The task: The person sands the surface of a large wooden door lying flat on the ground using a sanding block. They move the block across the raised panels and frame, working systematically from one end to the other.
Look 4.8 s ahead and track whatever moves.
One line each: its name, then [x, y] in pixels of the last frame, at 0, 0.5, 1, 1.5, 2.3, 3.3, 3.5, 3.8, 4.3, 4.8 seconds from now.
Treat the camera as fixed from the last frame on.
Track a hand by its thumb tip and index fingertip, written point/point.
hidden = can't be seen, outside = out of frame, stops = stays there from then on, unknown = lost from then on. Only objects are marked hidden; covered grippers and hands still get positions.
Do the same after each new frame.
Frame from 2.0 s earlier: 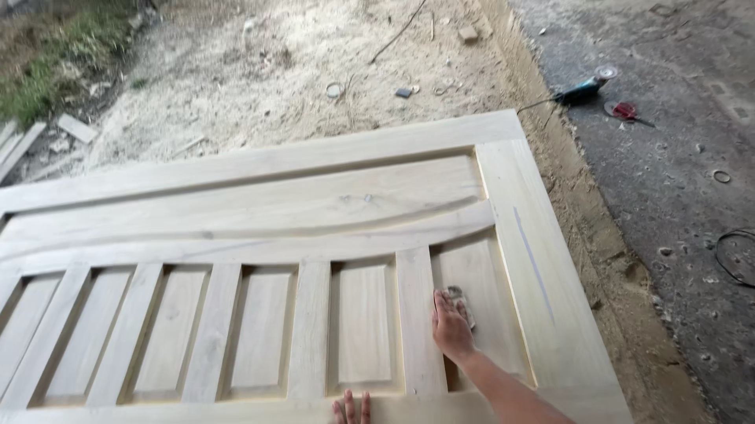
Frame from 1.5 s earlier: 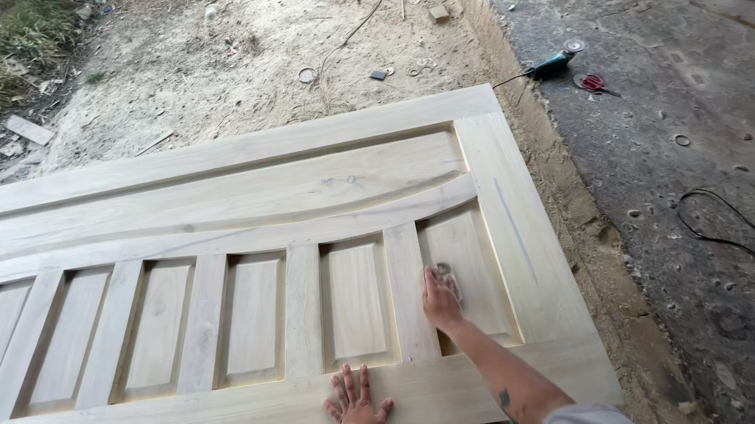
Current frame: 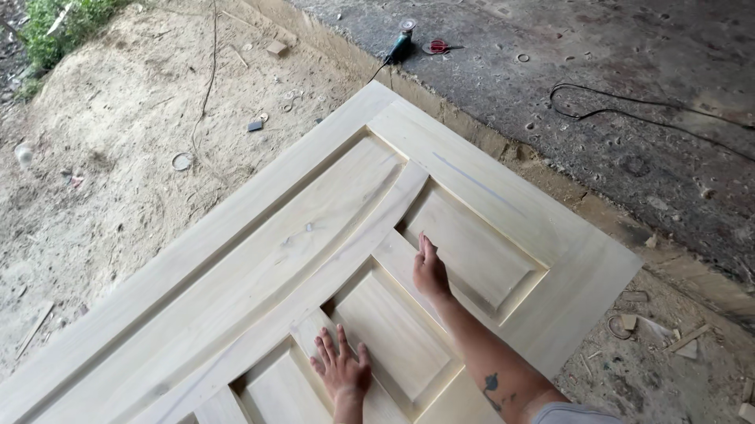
small folded piece of sandpaper: hidden [425, 231] [425, 218] [447, 186] [434, 206] [448, 186] [428, 219] [438, 200] [431, 214] [452, 212]
right hand: [422, 251]/[424, 234] [403, 227]/[417, 213] [399, 220]/[417, 200] [422, 186]/[438, 169] [410, 205]/[429, 189] [420, 187]/[438, 174] [407, 217]/[424, 197] [414, 194]/[431, 180] [411, 217]/[419, 201] [435, 225]/[433, 209]

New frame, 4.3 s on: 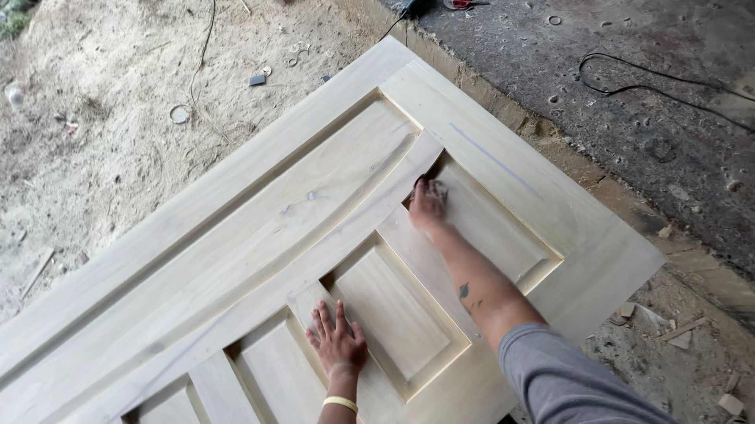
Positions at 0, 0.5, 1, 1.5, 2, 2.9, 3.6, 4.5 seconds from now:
small folded piece of sandpaper: [436, 190] [459, 188] [450, 191] [440, 193] [431, 195] [474, 279] [476, 206] [532, 253]
left hand: [355, 325]/[337, 301] [351, 324]/[334, 301] [387, 308]/[342, 311] [392, 307]/[347, 310] [384, 308]/[348, 314] [453, 322]/[413, 306] [540, 296]/[510, 288] [549, 308]/[519, 299]
right hand: [415, 192]/[424, 175] [440, 202]/[439, 184] [410, 210]/[409, 206] [425, 212]/[419, 199] [417, 211]/[409, 194] [474, 301]/[457, 280] [476, 221]/[473, 196] [528, 265]/[525, 239]

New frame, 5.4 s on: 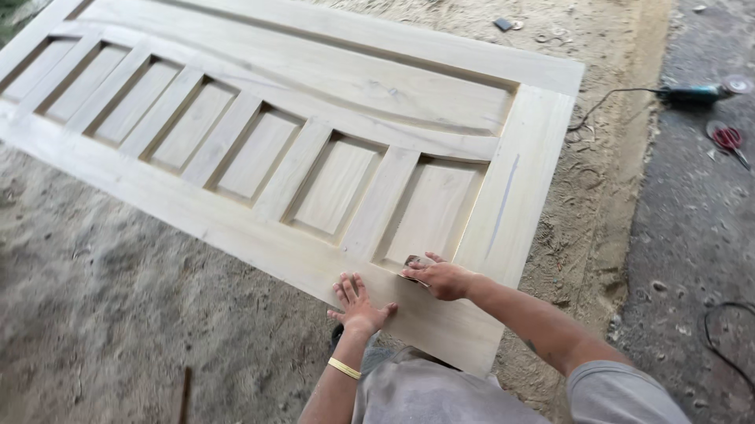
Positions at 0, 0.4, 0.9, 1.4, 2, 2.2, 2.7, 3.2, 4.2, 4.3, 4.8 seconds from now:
small folded piece of sandpaper: [415, 267] [401, 251] [417, 260] [387, 243] [405, 257] [419, 267] [401, 260] [387, 258] [388, 255] [402, 264] [365, 250]
left hand: [397, 308]/[355, 273] [409, 302]/[358, 270] [409, 300]/[357, 269] [407, 303]/[356, 270] [408, 306]/[357, 273] [406, 308]/[355, 275] [388, 287]/[383, 257] [382, 270]/[389, 267] [385, 269]/[394, 269] [393, 275]/[401, 277] [356, 254]/[359, 252]
right hand: [424, 286]/[404, 273] [416, 272]/[393, 260] [424, 264]/[406, 256] [393, 268]/[378, 253] [418, 278]/[392, 261] [431, 287]/[409, 271] [410, 277]/[402, 272] [444, 287]/[471, 279] [435, 290]/[459, 284] [434, 289]/[458, 283] [351, 257]/[362, 257]

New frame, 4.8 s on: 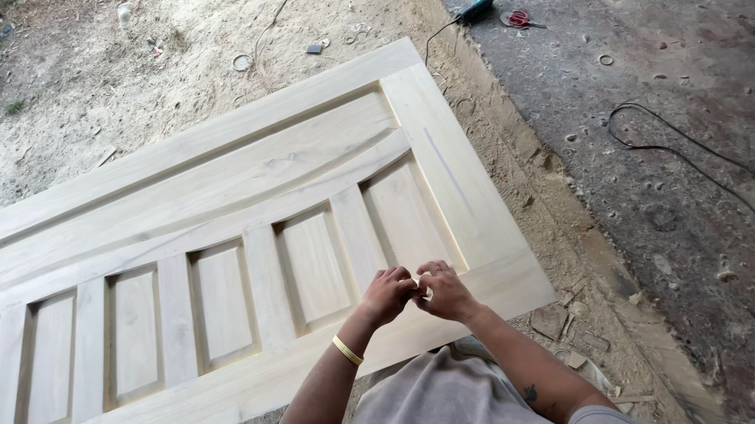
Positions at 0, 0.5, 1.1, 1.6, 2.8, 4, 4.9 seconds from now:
small folded piece of sandpaper: [420, 286] [404, 269] [398, 224] [404, 219] [421, 265] [349, 231] [353, 250]
left hand: [416, 296]/[416, 292] [368, 342]/[340, 301] [382, 344]/[351, 301] [389, 334]/[359, 294] [387, 332]/[375, 299] [305, 367]/[277, 342] [303, 361]/[273, 336]
right hand: [414, 303]/[423, 294] [393, 290]/[395, 265] [388, 242]/[387, 220] [390, 223]/[391, 203] [413, 281]/[409, 259] [346, 239]/[350, 221] [356, 258]/[356, 240]

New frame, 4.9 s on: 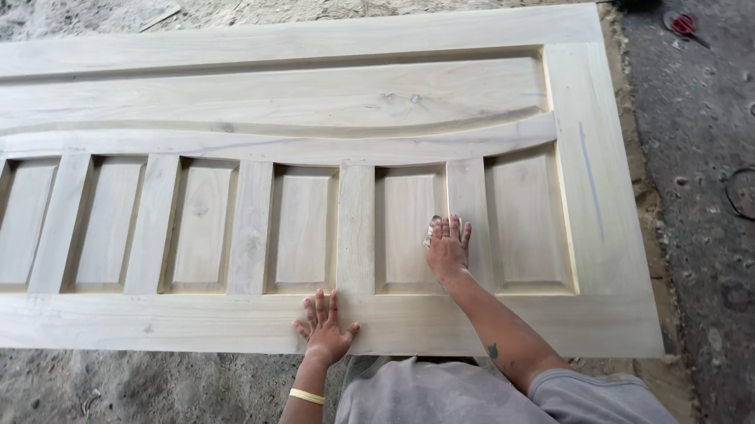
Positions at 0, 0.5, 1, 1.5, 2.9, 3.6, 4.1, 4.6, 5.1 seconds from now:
small folded piece of sandpaper: [435, 231] [435, 290] [404, 294] [405, 234] [407, 236] [404, 188] [405, 191] [389, 286] [385, 285]
left hand: [358, 325]/[333, 289] [329, 338]/[317, 306] [335, 330]/[299, 298] [355, 333]/[313, 304] [358, 336]/[317, 307] [359, 334]/[318, 305] [354, 333]/[315, 304] [337, 343]/[301, 306] [334, 336]/[300, 299]
right hand: [437, 241]/[441, 222] [429, 303]/[429, 281] [399, 303]/[397, 287] [387, 245]/[396, 223] [390, 243]/[396, 221] [384, 199]/[395, 179] [384, 198]/[394, 177] [389, 307]/[383, 283] [387, 295]/[375, 275]

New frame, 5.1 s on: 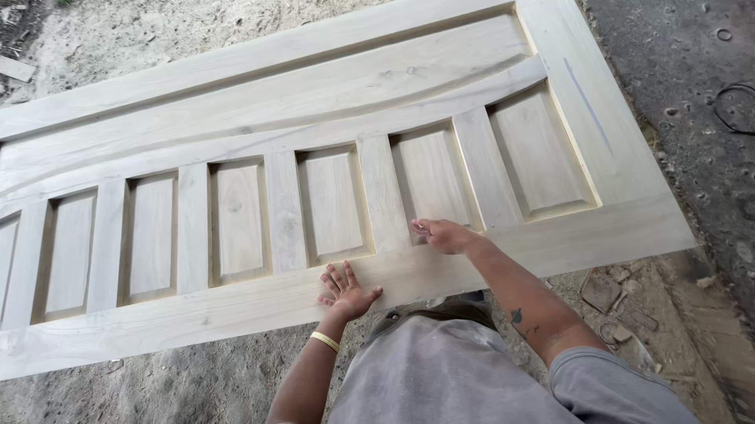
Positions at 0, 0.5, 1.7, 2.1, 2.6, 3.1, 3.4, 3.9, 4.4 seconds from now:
small folded piece of sandpaper: [421, 230] [429, 217] [419, 209] [460, 230] [431, 220] [460, 224] [442, 226] stops
left hand: [382, 288]/[343, 262] [386, 284]/[358, 265] [430, 302]/[403, 299] [462, 248]/[461, 228] [418, 239]/[434, 229] [455, 232]/[470, 221] [438, 237]/[454, 227] [433, 239]/[450, 226] [444, 234]/[450, 234]
right hand: [425, 236]/[410, 223] [431, 221]/[427, 204] [425, 221]/[408, 213] [469, 241]/[457, 242] [488, 238]/[513, 217] [478, 245]/[506, 229] stops

